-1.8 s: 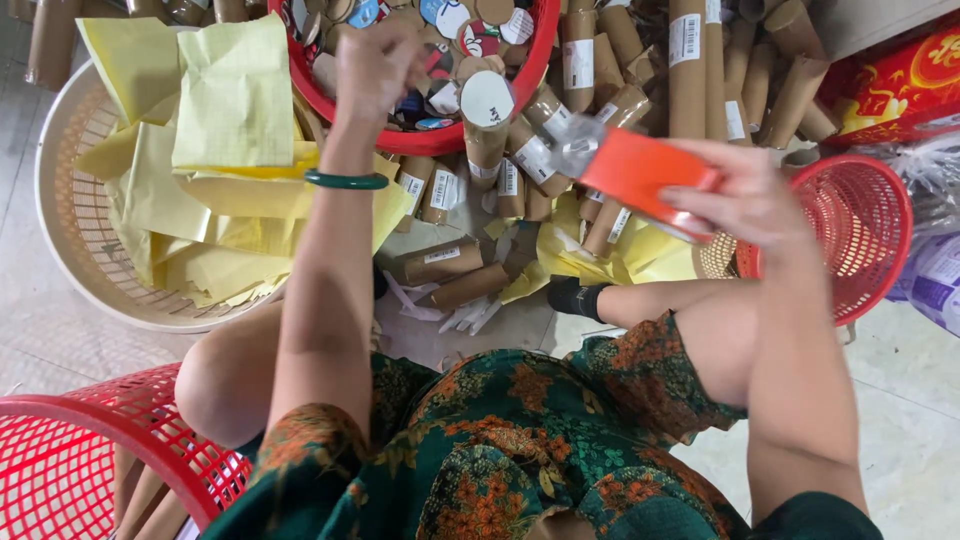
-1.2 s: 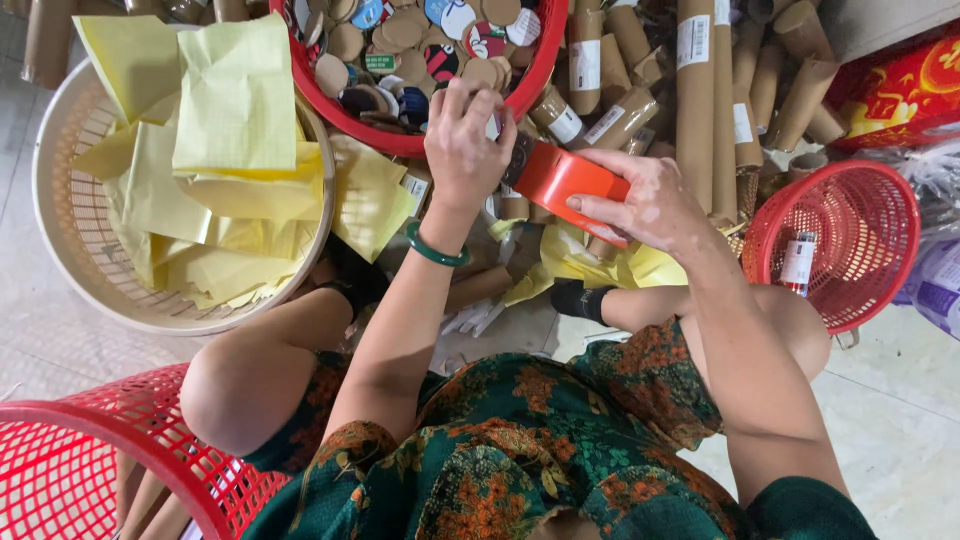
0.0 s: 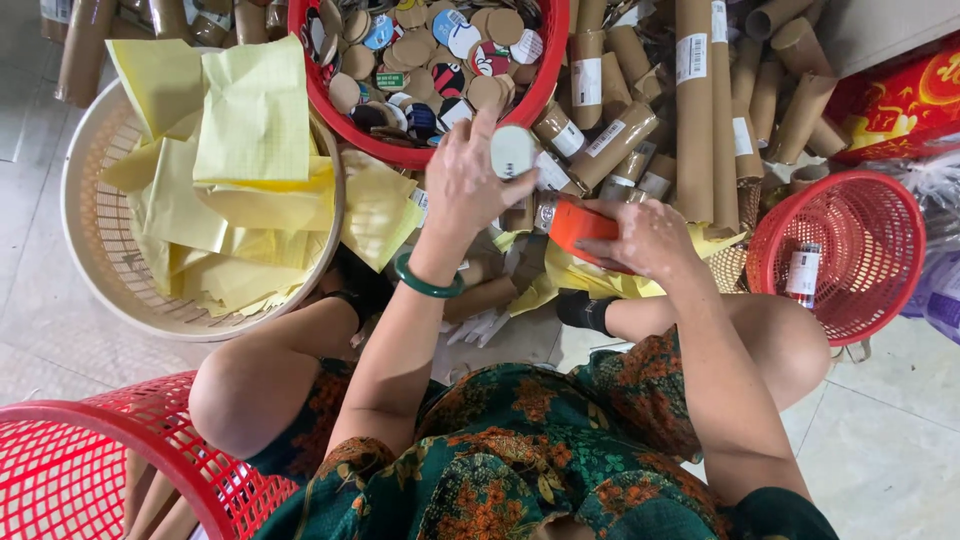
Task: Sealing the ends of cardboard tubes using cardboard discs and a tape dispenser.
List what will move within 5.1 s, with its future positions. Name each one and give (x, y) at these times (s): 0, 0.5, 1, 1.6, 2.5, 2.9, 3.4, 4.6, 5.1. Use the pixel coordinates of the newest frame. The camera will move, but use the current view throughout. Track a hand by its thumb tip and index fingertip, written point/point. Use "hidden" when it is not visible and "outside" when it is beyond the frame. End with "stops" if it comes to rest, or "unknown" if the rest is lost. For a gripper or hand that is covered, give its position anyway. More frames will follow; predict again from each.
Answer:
orange tape dispenser: (582, 228) (630, 203) (644, 195) (667, 196) (848, 226) (825, 226) (822, 217) (714, 173) (679, 191)
cardboard tube with white cap: (514, 172) (462, 101) hidden hidden hidden hidden hidden hidden hidden
long cardboard tube stuffed with yellow paper: (693, 102) (693, 102) (693, 102) (693, 102) (693, 102) (690, 87) (719, 61) (537, 393) (527, 154)
left hand: (535, 172)/(486, 122) (376, 56)/(322, 34) (388, 52)/(354, 17) (502, 138)/(500, 125) (668, 197)/(692, 177) (665, 204)/(701, 193) (674, 171)/(706, 155) (589, 413)/(533, 324) (569, 174)/(467, 77)
right hand: (573, 250)/(583, 202) (627, 231)/(646, 192) (638, 217)/(662, 174) (662, 225)/(690, 187) (834, 252)/(883, 221) (804, 251)/(855, 222) (798, 243)/(848, 220) (713, 189)/(739, 162) (696, 214)/(716, 177)

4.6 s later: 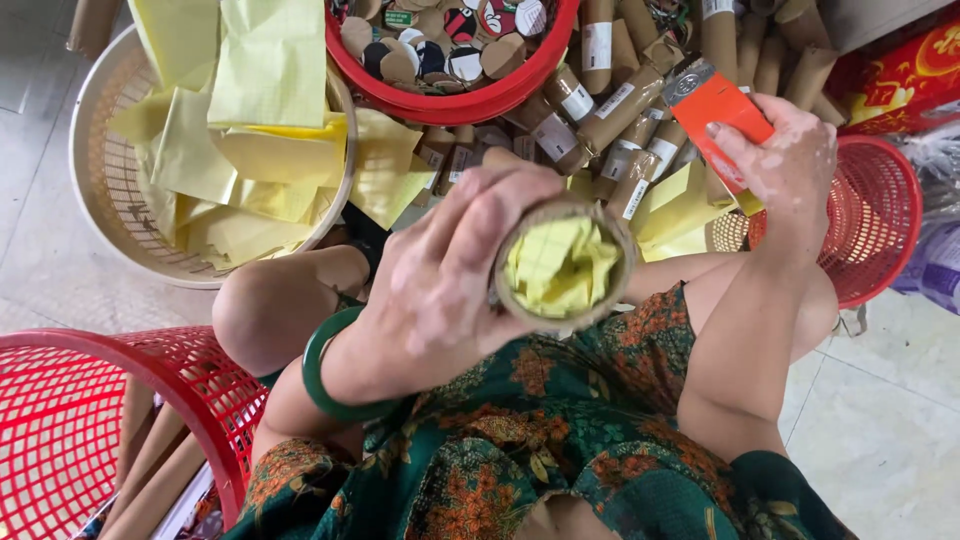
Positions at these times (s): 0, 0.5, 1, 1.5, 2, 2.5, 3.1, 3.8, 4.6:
orange tape dispenser: (717, 117) (682, 130) (673, 155) (679, 131) (666, 145) (682, 142) (673, 147) (673, 148) (684, 149)
long cardboard tube stuffed with yellow paper: (543, 240) (536, 56) (498, 47) (536, 27) (537, 13) outside (529, 8) (532, 6) outside
left hand: (589, 298)/(540, 184) (576, 83)/outside (558, 77)/outside (591, 30)/outside (595, 50)/outside (593, 38)/outside (580, 65)/outside (580, 58)/outside (594, 42)/outside
right hand: (715, 133)/(742, 107) (698, 153)/(719, 116) (701, 188)/(709, 144) (707, 173)/(722, 120) (694, 182)/(710, 130) (714, 181)/(732, 124) (702, 183)/(722, 129) (702, 185)/(722, 131) (710, 186)/(730, 134)

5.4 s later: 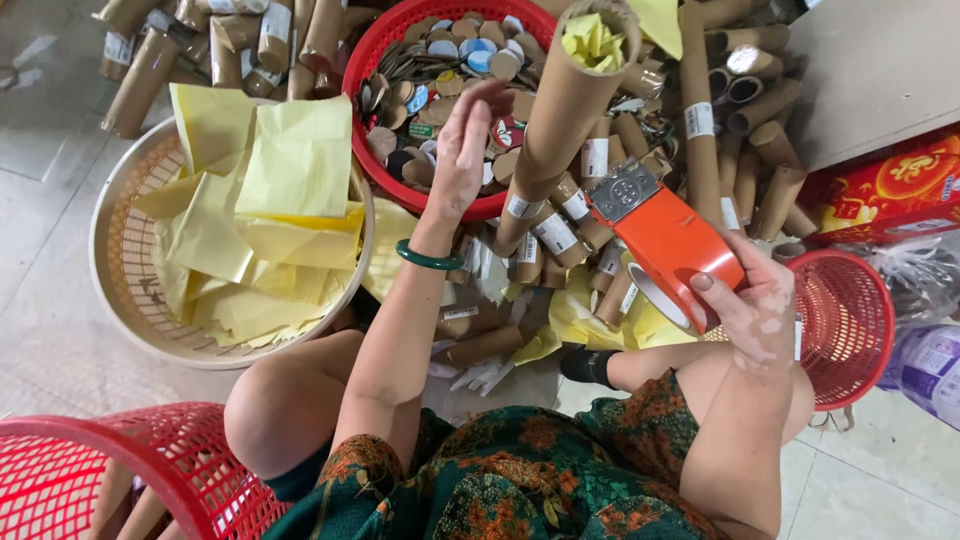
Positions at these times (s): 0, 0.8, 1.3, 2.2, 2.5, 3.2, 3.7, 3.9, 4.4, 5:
orange tape dispenser: (669, 243) (648, 255) (682, 239) (648, 152) (646, 179) (658, 202) (659, 202) (661, 205) (667, 205) (678, 202)
long cardboard tube stuffed with yellow paper: (555, 135) (555, 135) (555, 135) (536, 141) (532, 163) (522, 177) (525, 169) (524, 169) stops
brown cardboard disc: hidden (425, 164) (473, 49) (580, 10) (574, 48) (540, 75) (545, 60) (544, 69) (559, 51) (565, 47)
left hand: (481, 106)/(500, 76) (450, 177)/(456, 175) (449, 68)/(439, 42) outside (541, 7)/(554, 21) (577, 104)/(563, 25) (574, 116)/(562, 16) (568, 121)/(561, 19) (576, 96)/outside (582, 69)/(567, 10)
right hand: (693, 276)/(706, 232) (676, 290)/(688, 240) (710, 284)/(727, 230) (694, 196)/(694, 149) (685, 227)/(692, 169) (689, 246)/(699, 189) (692, 248)/(703, 193) (695, 250)/(705, 194) (702, 253)/(711, 197) (711, 250)/(722, 195)

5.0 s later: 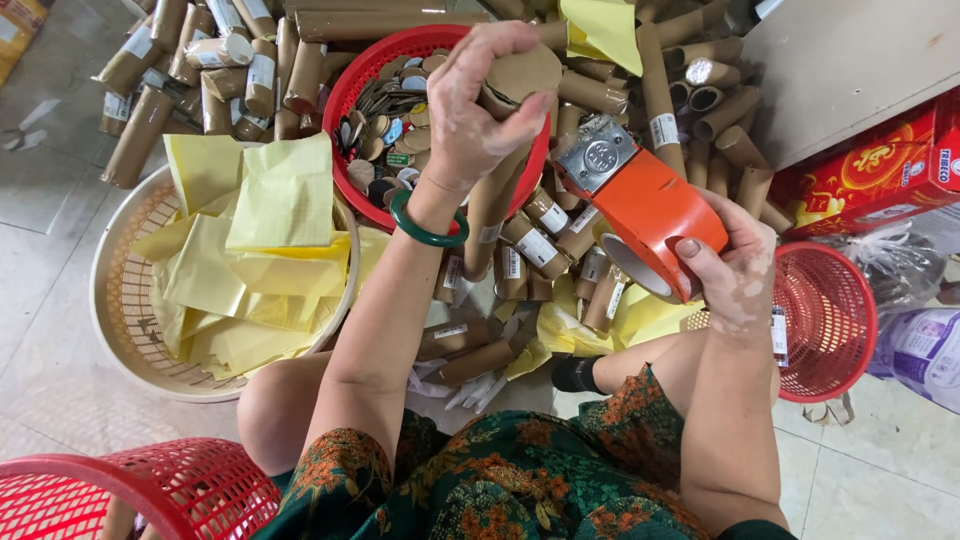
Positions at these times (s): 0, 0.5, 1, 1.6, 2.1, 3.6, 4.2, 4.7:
orange tape dispenser: (645, 202) (642, 204) (637, 201) (637, 201) (687, 186) (673, 191) (670, 190) (689, 188)
long cardboard tube stuffed with yellow paper: (495, 183) (500, 174) (500, 181) (500, 190) (493, 193) (486, 159) (484, 161) (492, 184)
brown cardboard disc: (525, 72) (511, 67) (524, 84) (520, 83) (509, 90) (496, 38) (491, 41) (508, 81)
left hand: (542, 89)/(523, 41) (524, 89)/(518, 35) (554, 124)/(533, 42) (563, 146)/(489, 12) (553, 169)/(476, 7) (528, 92)/outside (532, 116)/outside (540, 142)/(465, 19)
right hand: (678, 242)/(685, 194) (677, 244)/(683, 194) (668, 240)/(677, 194) (671, 241)/(677, 192) (734, 243)/(732, 183) (716, 243)/(717, 181) (714, 239)/(714, 183) (741, 244)/(736, 183)

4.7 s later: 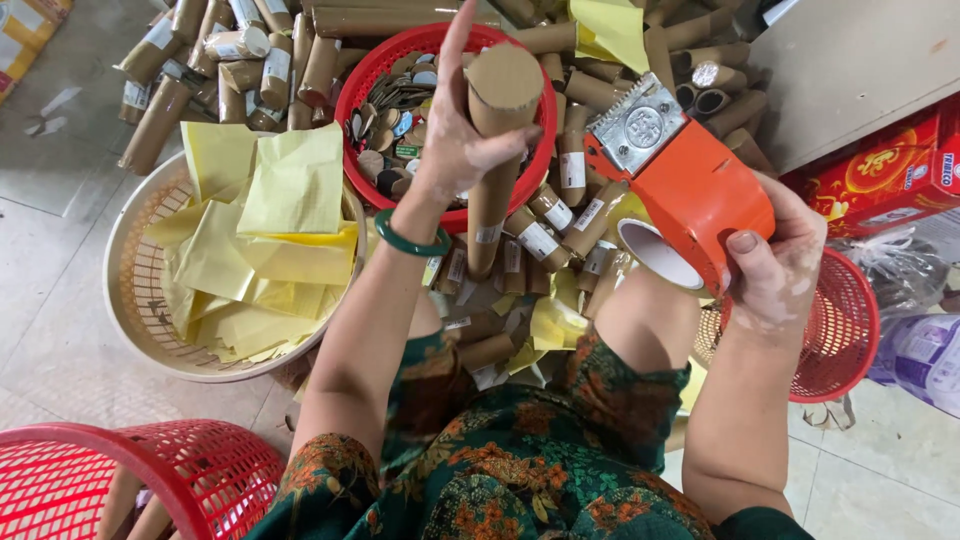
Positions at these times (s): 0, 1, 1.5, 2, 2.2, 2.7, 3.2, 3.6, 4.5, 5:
orange tape dispenser: (687, 183) (744, 200) (740, 190) (850, 281) (735, 284) (692, 291) (795, 212) (705, 206) (653, 249) (633, 246)
long cardboard tube stuffed with yellow paper: (490, 180) (531, 267) (533, 264) (533, 264) (533, 264) (526, 267) (523, 294) (523, 294) (515, 231) (519, 238)
brown cardboard disc: (506, 77) (559, 227) (561, 231) (561, 231) (561, 231) (538, 231) (538, 268) (538, 268) (527, 197) (535, 156)
left hand: (538, 138)/(464, 15) (570, 297)/(541, 135) (583, 101)/(600, 102) (377, 160)/(381, 172) (449, 228)/(455, 232) (597, 243)/(513, 146) (493, 260)/(528, 122) (486, 165)/(487, 182) (552, 180)/(537, 151) (574, 212)/(522, 131)
right hand: (739, 239)/(734, 179) (823, 271)/(806, 194) (828, 276)/(812, 173) (921, 331)/(874, 252) (794, 315)/(762, 250) (726, 340)/(698, 302) (874, 282)/(854, 168) (807, 293)/(765, 171) (661, 311)/(645, 241) (646, 281)/(651, 218)

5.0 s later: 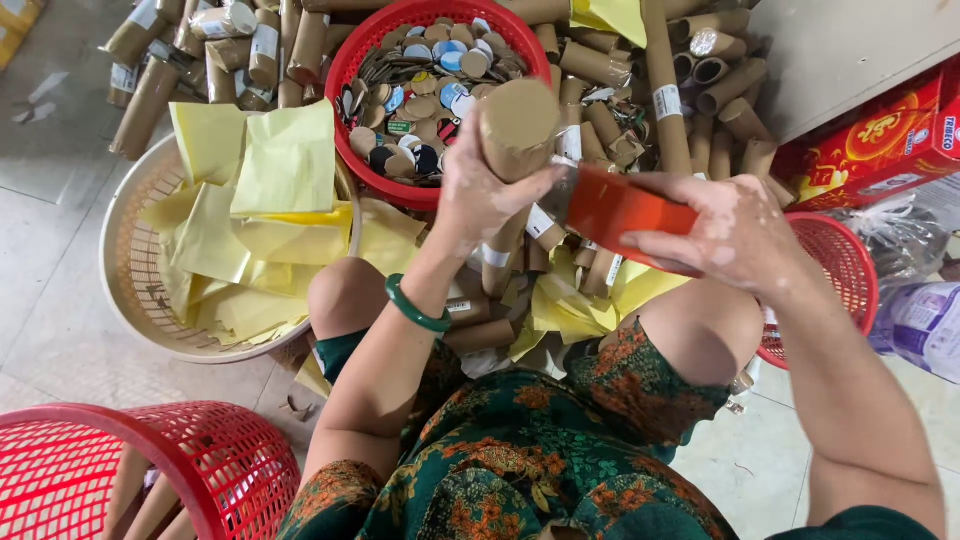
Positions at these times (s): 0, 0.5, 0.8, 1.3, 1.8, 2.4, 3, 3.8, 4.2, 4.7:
orange tape dispenser: (622, 213) (640, 181) (737, 180) (805, 121) (747, 126) (716, 131) (674, 129) (642, 170) (668, 165) (707, 193)
long cardboard tube stuffed with yellow paper: (507, 202) (544, 162) (605, 145) (603, 109) (497, 109) (475, 144) (520, 256) stops
brown cardboard disc: (521, 114) (581, 65) (709, 30) (548, 241) hidden hidden hidden hidden hidden hidden
cardboard disc with printed side: hidden hidden hidden hidden hidden hidden hidden (405, 120) (460, 50) (526, 218)
left hand: (562, 176)/(509, 94) (509, 164)/(522, 159) (535, 130)/(569, 140) (585, 52)/(613, 26) (490, 101)/(439, 15) (508, 205)/(478, 147) (510, 306)/(544, 218) (432, 137)/(426, 132) (438, 51)/(448, 39) (520, 256)/(523, 212)
right hand: (635, 248)/(641, 184) (639, 222)/(665, 162) (748, 218)/(769, 146) (832, 190)/(882, 82) (769, 163)/(797, 98) (738, 156)/(758, 97) (701, 160)/(714, 107) (667, 201)/(676, 155) (697, 204)/(707, 152) (738, 245)/(758, 185)

